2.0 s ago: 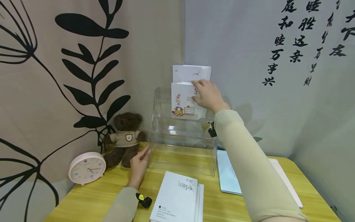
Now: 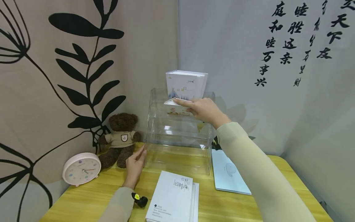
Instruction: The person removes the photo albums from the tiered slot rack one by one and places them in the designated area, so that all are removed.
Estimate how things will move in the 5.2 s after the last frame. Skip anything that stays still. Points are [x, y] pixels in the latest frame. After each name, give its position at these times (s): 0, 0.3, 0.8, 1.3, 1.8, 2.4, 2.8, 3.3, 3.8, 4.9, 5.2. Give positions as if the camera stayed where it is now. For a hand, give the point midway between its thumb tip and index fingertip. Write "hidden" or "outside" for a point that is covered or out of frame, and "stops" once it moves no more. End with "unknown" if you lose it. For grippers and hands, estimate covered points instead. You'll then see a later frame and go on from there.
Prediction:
stack of albums with armchair cover: [180, 107] [181, 107] [182, 107] [188, 112] [201, 138] [215, 178] [216, 195] [218, 208] [217, 210] stops
right hand: [177, 106] [178, 106] [179, 106] [189, 111] [207, 136] [219, 163] [216, 172] [213, 185] [212, 190] [213, 176] [212, 168]

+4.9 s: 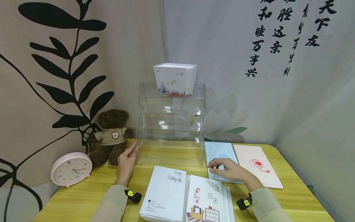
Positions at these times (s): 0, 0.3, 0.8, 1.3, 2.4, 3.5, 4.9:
stack of albums with blue tent cover: [175, 80] [175, 80] [175, 80] [175, 80] [171, 84] [169, 86] [228, 143]
right hand: [205, 169] [205, 161] [196, 125] [177, 86] [167, 81] [171, 85] [237, 140]

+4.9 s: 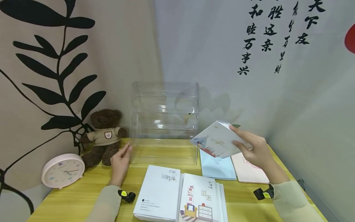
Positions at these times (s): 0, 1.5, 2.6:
stack of albums with blue tent cover: [219, 140] [243, 199] [240, 202]
right hand: [228, 137] [238, 176] [235, 180]

